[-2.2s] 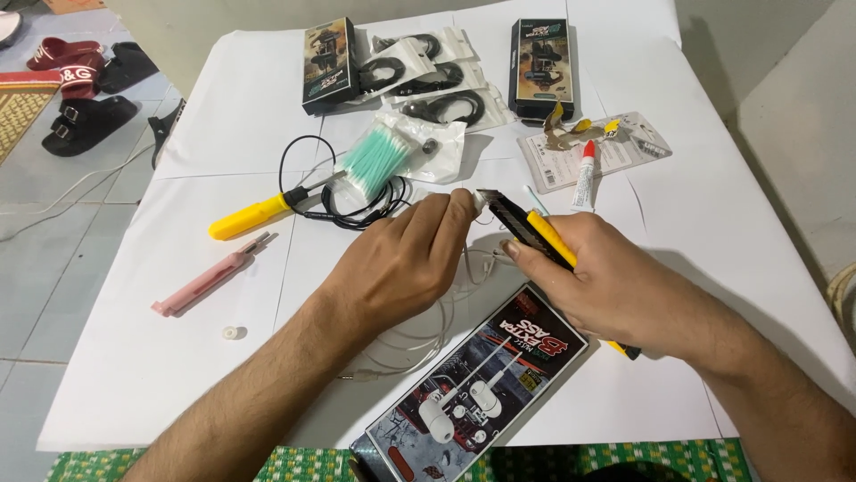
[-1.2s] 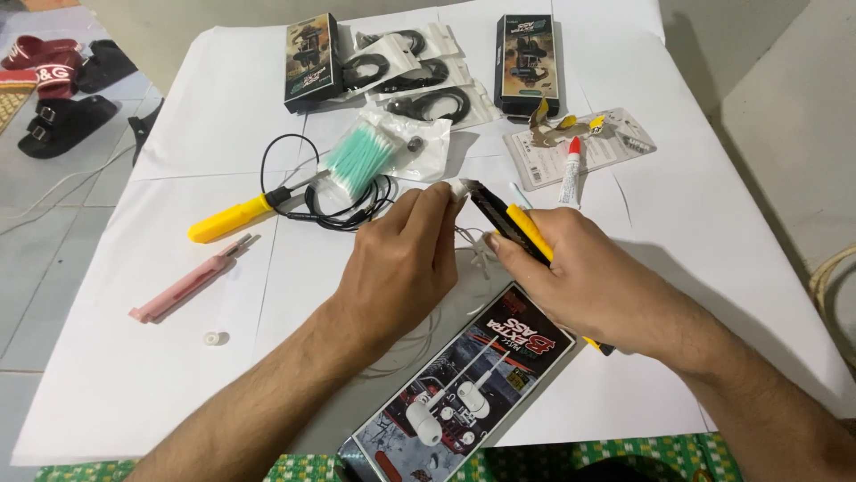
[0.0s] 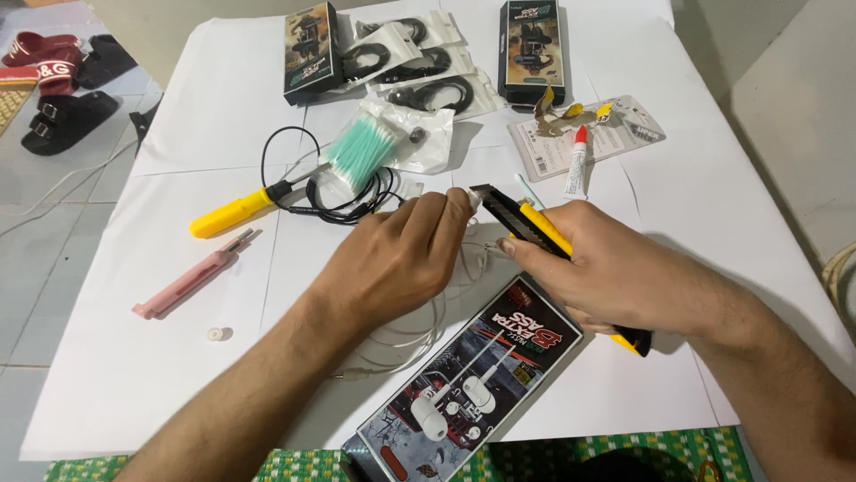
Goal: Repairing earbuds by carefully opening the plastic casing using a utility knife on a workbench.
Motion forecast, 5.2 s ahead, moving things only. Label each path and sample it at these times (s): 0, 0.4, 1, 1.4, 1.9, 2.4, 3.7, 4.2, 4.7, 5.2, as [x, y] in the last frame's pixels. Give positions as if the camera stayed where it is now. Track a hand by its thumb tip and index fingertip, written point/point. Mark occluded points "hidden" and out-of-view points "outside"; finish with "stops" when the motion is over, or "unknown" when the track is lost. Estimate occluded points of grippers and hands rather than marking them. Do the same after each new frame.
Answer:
yellow and black utility knife: [544, 237] [540, 232] [537, 230] [532, 233] [554, 217] [546, 227] [544, 228] [543, 227] [540, 230] [534, 234]
white wired earbuds: [472, 199] [470, 193] [468, 189] [458, 190] [468, 185] [462, 180] [462, 176] [464, 178] [463, 180] [463, 186]
left hand: [448, 206]/[457, 194] [465, 206]/[457, 203] [466, 205]/[463, 203] [454, 205]/[453, 187] [458, 202]/[457, 181] [453, 200]/[451, 182] [455, 198]/[454, 187] [459, 201]/[458, 192] stops
right hand: [506, 246]/[544, 273] [503, 240]/[538, 267] [503, 235]/[535, 263] [489, 239]/[534, 264] [510, 220]/[556, 252] [502, 228]/[547, 264] [502, 229]/[551, 261] [502, 229]/[548, 261] [499, 230]/[544, 262] [494, 233]/[536, 266]

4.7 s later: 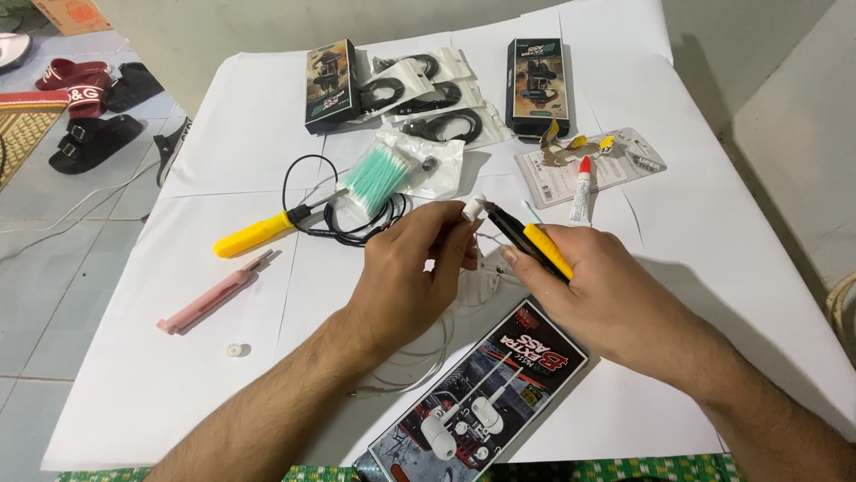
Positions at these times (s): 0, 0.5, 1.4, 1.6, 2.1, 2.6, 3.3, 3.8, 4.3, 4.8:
white wired earbuds: [473, 209] [473, 214] [478, 219] [477, 217] [475, 213] [480, 221] [480, 224] [472, 217] [484, 224] [481, 218]
left hand: [468, 226]/[470, 222] [468, 232]/[470, 221] [465, 227]/[460, 232] [463, 226]/[463, 232] [462, 227]/[463, 234] [462, 228]/[463, 221] [464, 233]/[463, 230] [453, 233]/[464, 226] [451, 238]/[472, 229] [465, 232]/[470, 229]

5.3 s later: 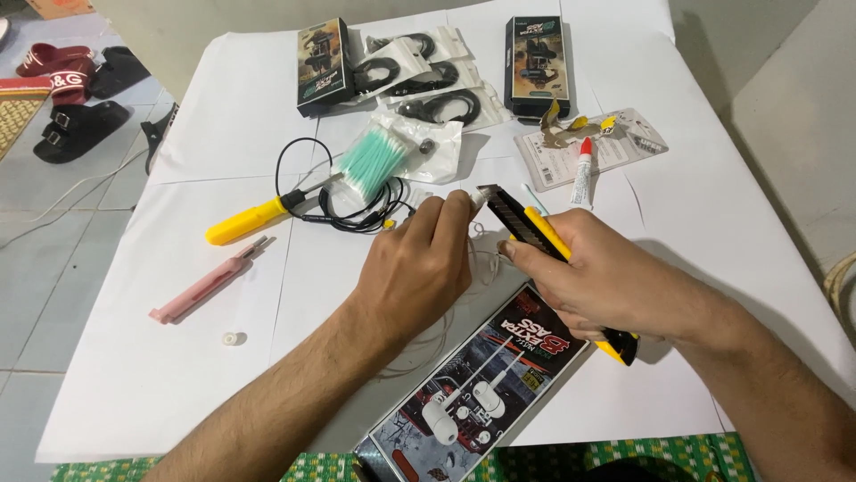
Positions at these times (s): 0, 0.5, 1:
left hand: [461, 212]/[463, 213] [467, 210]/[461, 219] [478, 213]/[475, 214]

